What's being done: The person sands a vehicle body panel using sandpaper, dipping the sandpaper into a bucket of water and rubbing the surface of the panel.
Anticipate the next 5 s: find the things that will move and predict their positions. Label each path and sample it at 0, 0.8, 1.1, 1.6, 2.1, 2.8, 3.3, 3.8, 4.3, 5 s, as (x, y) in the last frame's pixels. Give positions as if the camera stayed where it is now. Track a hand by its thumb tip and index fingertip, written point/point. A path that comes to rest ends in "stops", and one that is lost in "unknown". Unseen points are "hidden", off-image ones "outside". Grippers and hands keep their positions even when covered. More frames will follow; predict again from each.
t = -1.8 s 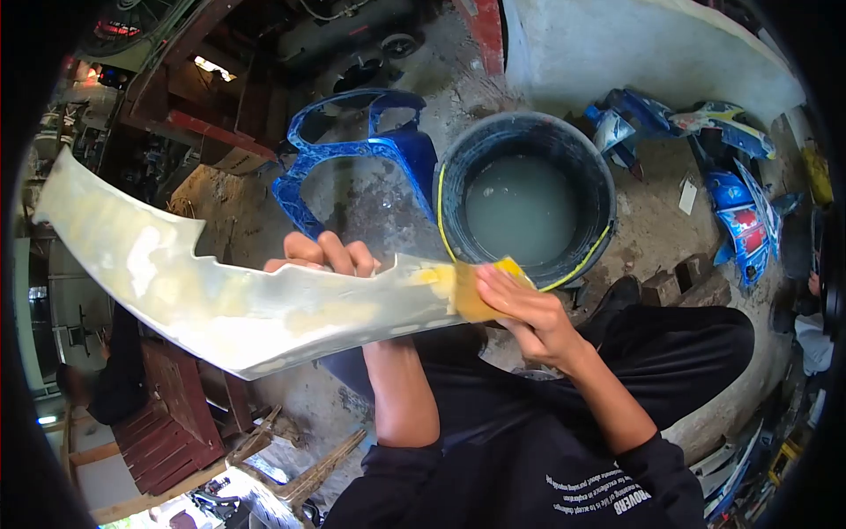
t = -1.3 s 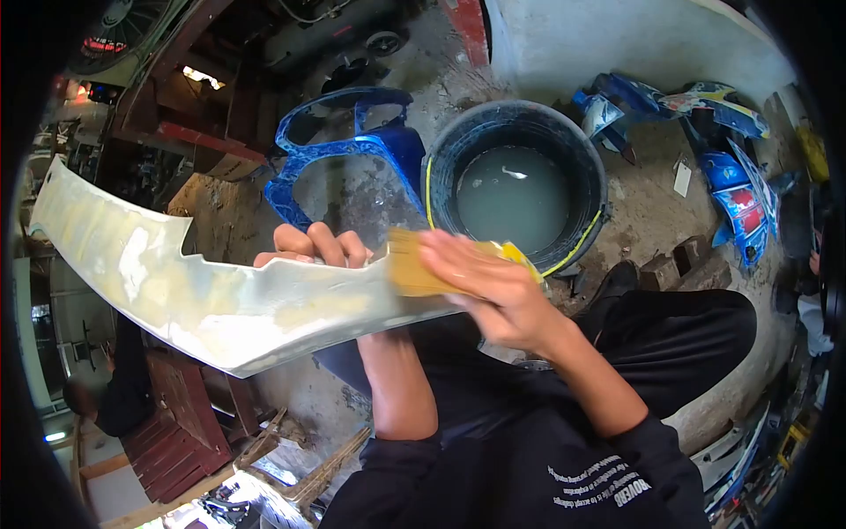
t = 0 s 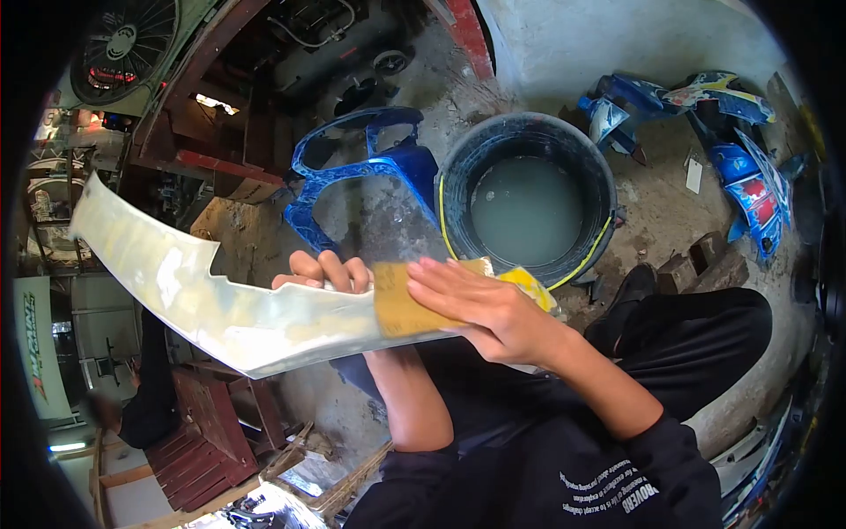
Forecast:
yellow-brown sandpaper sheet: (412, 300) (434, 311) (495, 324) (493, 313) (508, 307) (407, 305) (421, 316) (439, 310) (462, 315) (461, 302)
left hand: (294, 311)/(321, 288) (303, 301)/(325, 295) (288, 297)/(307, 301) (296, 297)/(316, 292) (300, 301)/(322, 291) (285, 317)/(312, 301) (292, 322)/(315, 296) (295, 307)/(321, 287) (296, 315)/(304, 289) (300, 315)/(308, 286)
right hand: (463, 326)/(423, 291) (475, 325)/(438, 287) (525, 344)/(491, 318) (518, 328)/(493, 297) (522, 327)/(491, 298) (448, 325)/(404, 289) (468, 331)/(422, 302) (472, 322)/(430, 300) (493, 326)/(451, 311) (494, 321)/(450, 297)

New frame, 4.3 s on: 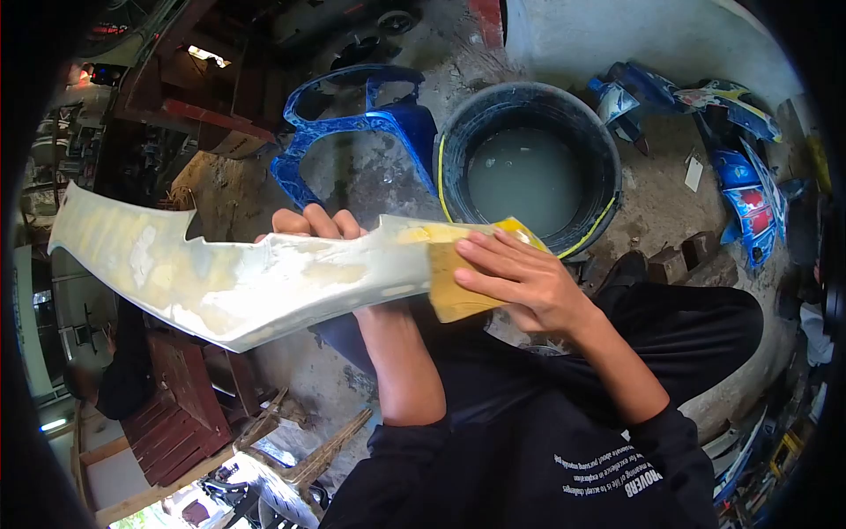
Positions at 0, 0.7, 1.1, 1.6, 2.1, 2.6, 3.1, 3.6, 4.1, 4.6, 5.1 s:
yellow-brown sandpaper sheet: (465, 279) (467, 265) (467, 270) (479, 277) (509, 277) (471, 267) (465, 273) (497, 281) (498, 282) (478, 274) (458, 269)
left hand: (279, 270)/(290, 241) (284, 269)/(296, 236) (285, 270)/(302, 239) (286, 267)/(305, 238) (285, 268)/(294, 235) (289, 265)/(302, 228) (287, 261)/(301, 234) (292, 254)/(313, 245) (285, 266)/(300, 238) (292, 267)/(307, 234) (283, 259)/(313, 240)
right hand: (496, 294)/(456, 273) (499, 289)/(457, 258) (504, 285)/(463, 263) (508, 287)/(467, 269) (532, 286)/(496, 266) (503, 275)/(461, 254) (499, 284)/(460, 263) (520, 292)/(486, 275) (520, 291)/(486, 273) (507, 286)/(468, 267) (493, 285)/(448, 261)

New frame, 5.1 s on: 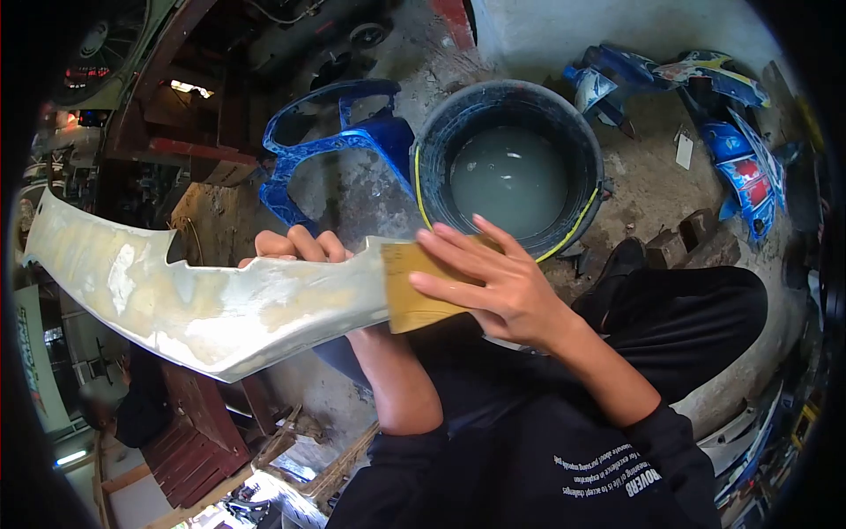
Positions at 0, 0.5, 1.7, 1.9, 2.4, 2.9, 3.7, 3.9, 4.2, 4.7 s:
long curved white and yellow body panel: (245, 319) (244, 314) (241, 322) (246, 317) (243, 322) (240, 321) (202, 315) (242, 317) (175, 309) (154, 298)
yellow-brown sandpaper sheet: (423, 284) (423, 282) (411, 284) (345, 303) (323, 311) (315, 305) (220, 307) (294, 313) (191, 315) (166, 306)
left hand: (261, 290)/(286, 270) (261, 285)/(284, 269) (259, 312)/(268, 283) (253, 294)/(262, 279) (265, 294)/(283, 293) (269, 284)/(286, 291) (281, 278)/(305, 279) (281, 275)/(305, 275) (285, 276)/(310, 274) (291, 279)/(320, 271)
right hand: (463, 296)/(409, 279) (461, 298)/(413, 277) (442, 300)/(393, 281) (396, 312)/(333, 298) (383, 319)/(306, 306) (371, 320)/(290, 304) (297, 317)/(195, 314) (358, 330)/(263, 322) (265, 322)/(169, 324) (237, 319)/(153, 311)

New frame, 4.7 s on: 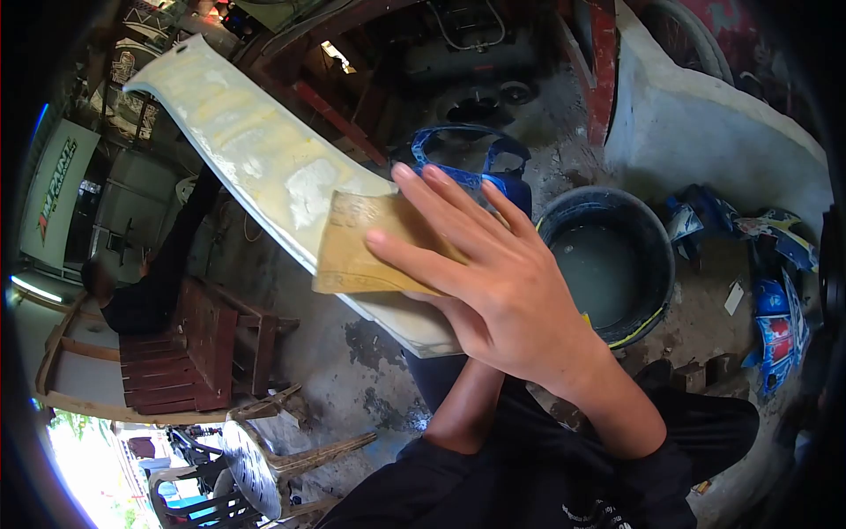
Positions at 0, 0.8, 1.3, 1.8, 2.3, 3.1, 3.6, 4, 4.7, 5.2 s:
long curved white and yellow body panel: (312, 225) (414, 297) (427, 283) (422, 289) (420, 283) (426, 282) (388, 281) (368, 297) (457, 321) (434, 323)
yellow-brown sandpaper sheet: (378, 245) (487, 330) (512, 334) (524, 330) (551, 334) (523, 323) (555, 313) (556, 297) (549, 311) (608, 298)
left hand: (471, 281)/(495, 286) (462, 285)/(488, 285) (468, 279)/(480, 289) (467, 273)/(477, 283) (445, 264)/(451, 277) (450, 268)/(455, 282) (416, 273)/(449, 260) (401, 265)/(416, 270) (495, 296)/(496, 309) (462, 300)/(468, 315)
right hand: (439, 291)/(374, 242) (516, 359)/(483, 313) (529, 354)/(509, 310) (536, 357)/(515, 317) (556, 367)/(549, 330) (535, 354)/(522, 308) (561, 343)/(556, 303) (560, 329)/(559, 290) (552, 343)/(554, 311) (623, 305)/(633, 277)

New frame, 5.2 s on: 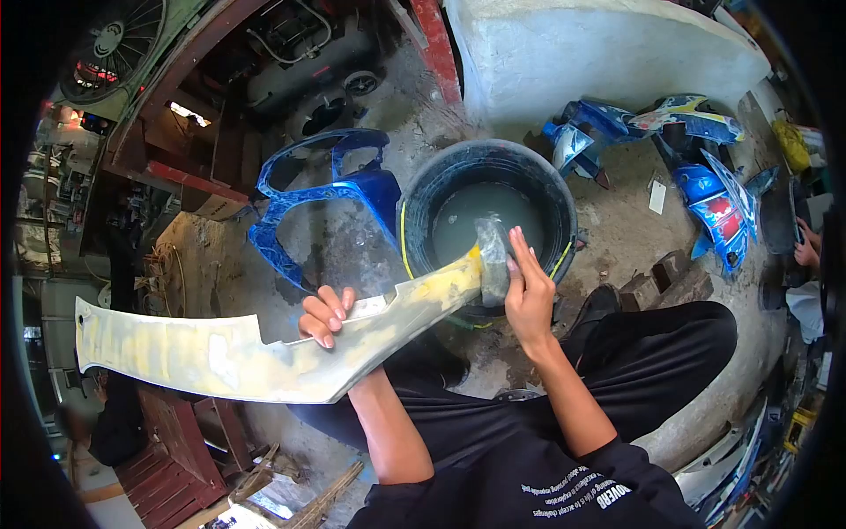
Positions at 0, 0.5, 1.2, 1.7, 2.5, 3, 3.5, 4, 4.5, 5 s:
long curved white and yellow body panel: (296, 372) (299, 377) (307, 374) (311, 377) (318, 372) (322, 371) (320, 377) (321, 376) (325, 373) (318, 378)
yellow-brown sandpaper sheet: (493, 262) (448, 283) (444, 287) (470, 253) (437, 279) (480, 253) (438, 274) (468, 265) (462, 273) (439, 285)
left hand: (311, 340)/(330, 349) (321, 340)/(335, 352) (334, 337)/(347, 349) (331, 343)/(350, 351) (342, 334)/(358, 348) (344, 343)/(368, 345) (344, 343)/(364, 346) (346, 335)/(362, 349) (348, 330)/(363, 345) (341, 336)/(356, 349)
right hand: (515, 263)/(513, 230) (464, 312)/(457, 284) (463, 307)/(449, 279) (481, 282)/(475, 252) (457, 309)/(443, 280) (482, 269)/(478, 248) (459, 298)/(448, 273) (468, 284)/(460, 261) (460, 284)/(450, 258) (446, 304)/(433, 277)

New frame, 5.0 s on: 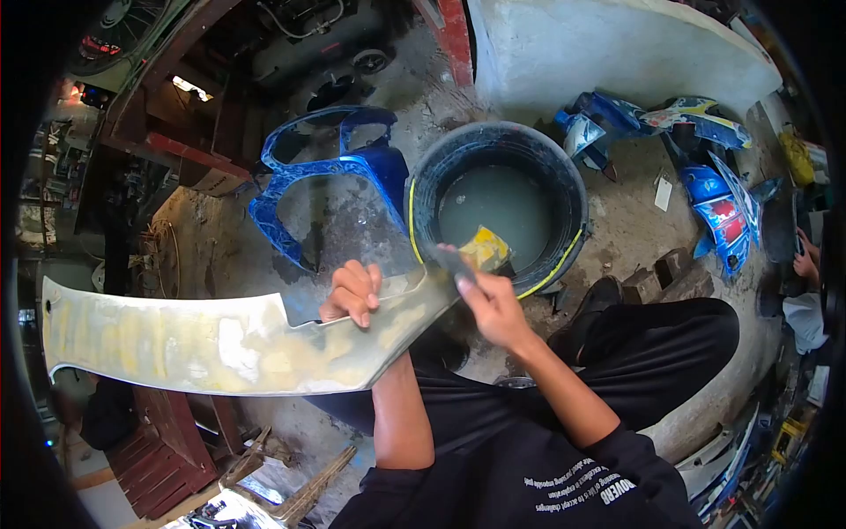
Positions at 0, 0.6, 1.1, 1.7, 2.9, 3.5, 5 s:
yellow-brown sandpaper sheet: (452, 263) (454, 238) (444, 272) (463, 269) (447, 293) (450, 285) (457, 275)
left hand: (351, 311)/(366, 327) (364, 302)/(375, 317) (365, 304)/(377, 319) (353, 329)/(367, 339) (363, 338)/(386, 329) (369, 316)/(379, 328) (349, 318)/(365, 326)
right hand: (459, 283)/(446, 255) (459, 266)/(450, 259) (457, 295)/(445, 267) (481, 284)/(464, 265) (475, 306)/(453, 281) (485, 298)/(460, 276) (493, 293)/(473, 265)

